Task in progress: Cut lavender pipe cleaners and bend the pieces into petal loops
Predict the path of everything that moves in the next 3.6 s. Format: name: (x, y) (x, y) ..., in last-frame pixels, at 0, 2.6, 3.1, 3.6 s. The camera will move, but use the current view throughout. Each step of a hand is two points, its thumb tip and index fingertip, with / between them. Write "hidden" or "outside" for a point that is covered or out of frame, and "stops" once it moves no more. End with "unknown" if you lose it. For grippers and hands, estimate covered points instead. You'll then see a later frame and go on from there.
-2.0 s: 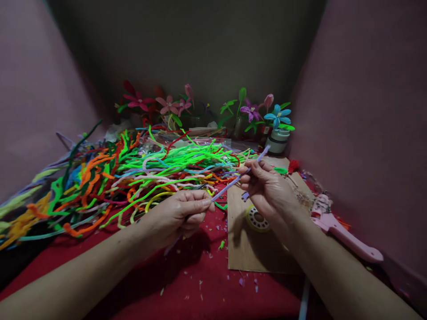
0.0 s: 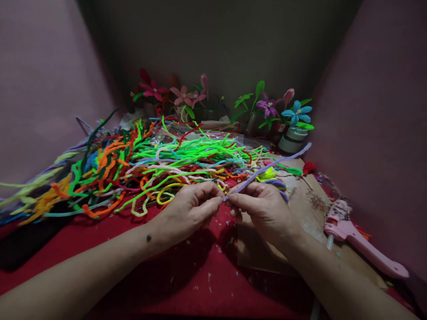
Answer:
lavender pipe cleaner: (267, 167) (320, 202) (323, 193) (307, 172)
left hand: (226, 200)/(224, 207) (182, 209)/(196, 205) unknown
right hand: (229, 196)/(228, 199) (239, 193)/(237, 190) (237, 189)/(239, 189) (238, 188)/(241, 190)

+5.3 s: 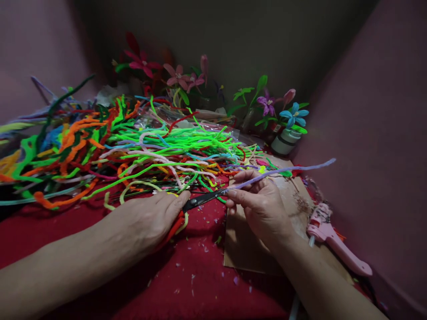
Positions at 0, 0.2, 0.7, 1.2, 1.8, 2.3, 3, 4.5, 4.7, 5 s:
lavender pipe cleaner: (278, 171) (281, 170) (278, 172) (286, 174) (286, 175) (272, 169) (283, 171) (230, 156) (207, 137) (202, 157)
red-handled scissors: hidden hidden hidden (169, 188) hidden hidden hidden (186, 197) stops
right hand: (229, 192)/(238, 181) (229, 192)/(238, 181) (225, 194)/(236, 182) (229, 192)/(238, 183) (221, 198)/(221, 198) (227, 193)/(227, 197) (236, 182)/(237, 189) (282, 152)/(282, 154) (274, 158)/(277, 157) (255, 167)/(258, 164)

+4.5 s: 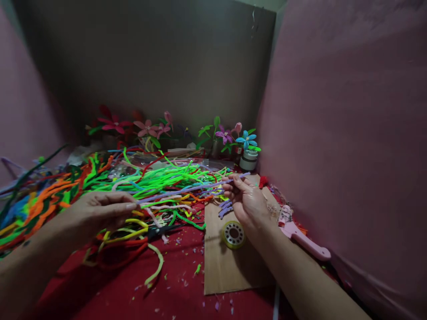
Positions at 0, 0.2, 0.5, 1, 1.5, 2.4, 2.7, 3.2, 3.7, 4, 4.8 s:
lavender pipe cleaner: (193, 188) (172, 177) (169, 195) (182, 193) (196, 203) (194, 210) (193, 219) (189, 210) (191, 212) (186, 207) (187, 213)
right hand: (232, 175)/(232, 176) (229, 180)/(229, 179) (217, 190)/(217, 188) (209, 192)/(210, 187) (199, 202)/(199, 207) (189, 218)/(186, 232) (188, 221)/(185, 231) (190, 227)/(188, 237) (194, 222)/(192, 230) (192, 223)/(195, 232) (190, 223)/(193, 231)

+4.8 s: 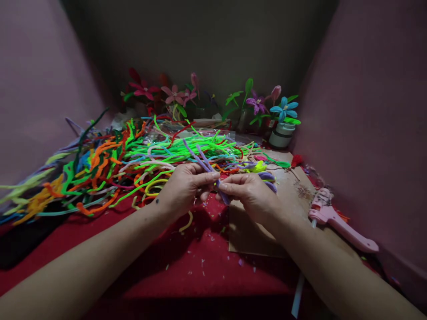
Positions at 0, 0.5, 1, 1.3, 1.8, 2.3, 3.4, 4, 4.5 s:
lavender pipe cleaner: (215, 179) (215, 176) (217, 180) (218, 188) (214, 189) (220, 185) (216, 182) (217, 184) (215, 190)
left hand: (220, 174)/(217, 181) (223, 177)/(218, 184) (221, 185)/(221, 185) (216, 188)/(220, 188) (215, 194)/(208, 198) (221, 188)/(221, 194) (217, 182)/(211, 190) (211, 184)/(210, 192) (216, 188)/(208, 197)
right hand: (218, 188)/(221, 196) (221, 189)/(219, 190) (221, 188)/(224, 191) (221, 193)/(225, 199) (224, 195)/(220, 203) (223, 188)/(221, 195) (219, 190)/(219, 199) (223, 188)/(217, 194) (216, 193)/(214, 205)

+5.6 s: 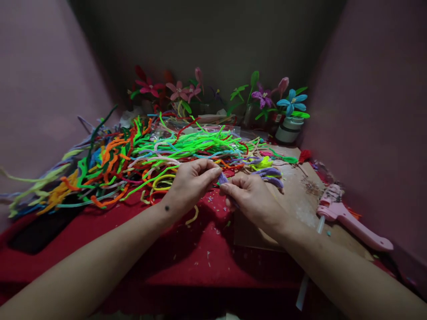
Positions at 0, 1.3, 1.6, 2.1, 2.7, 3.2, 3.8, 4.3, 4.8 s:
lavender pipe cleaner: (222, 180) (236, 172) (241, 170) (246, 169) (234, 174) (229, 173) (223, 176) (230, 172) (225, 176)
left hand: (222, 171)/(220, 179) (226, 184)/(228, 177) (238, 191)/(237, 195) (237, 206)/(242, 206) (226, 196)/(240, 198) (223, 184)/(226, 184) (222, 190)/(219, 193) (224, 182)/(219, 170) (228, 191)/(218, 196)
right hand: (221, 185)/(226, 203) (233, 172)/(237, 176) (239, 167)/(243, 176) (242, 166)/(245, 175) (231, 179)/(233, 183) (230, 182)/(228, 186) (228, 185)/(219, 189) (231, 181)/(227, 184) (227, 187)/(222, 189)

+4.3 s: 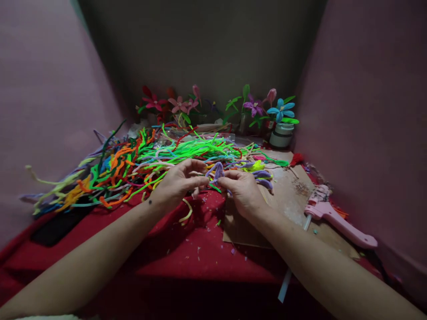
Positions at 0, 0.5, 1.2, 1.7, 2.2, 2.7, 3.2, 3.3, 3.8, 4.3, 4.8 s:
lavender pipe cleaner: (218, 173) (213, 177) (212, 178) (209, 183) (212, 184) (213, 183) (215, 183) (215, 183) (216, 180) (211, 173) (210, 171)
left hand: (211, 182)/(209, 172) (215, 190)/(206, 195) (212, 192)/(213, 184) (210, 200)/(213, 186) (208, 195)/(213, 190) (211, 191)/(210, 193) (211, 188)/(217, 184) (212, 187)/(217, 185) (215, 184)/(213, 188) (210, 178)/(208, 188) (212, 180)/(209, 184)
right hand: (219, 182)/(215, 184) (215, 187)/(210, 189) (212, 184)/(211, 183) (210, 187)/(209, 188) (209, 190)/(209, 188) (212, 184)/(213, 186) (214, 181)/(215, 182) (215, 181)/(216, 183) (216, 175)/(218, 182) (212, 182)/(212, 186) (216, 174)/(218, 177)

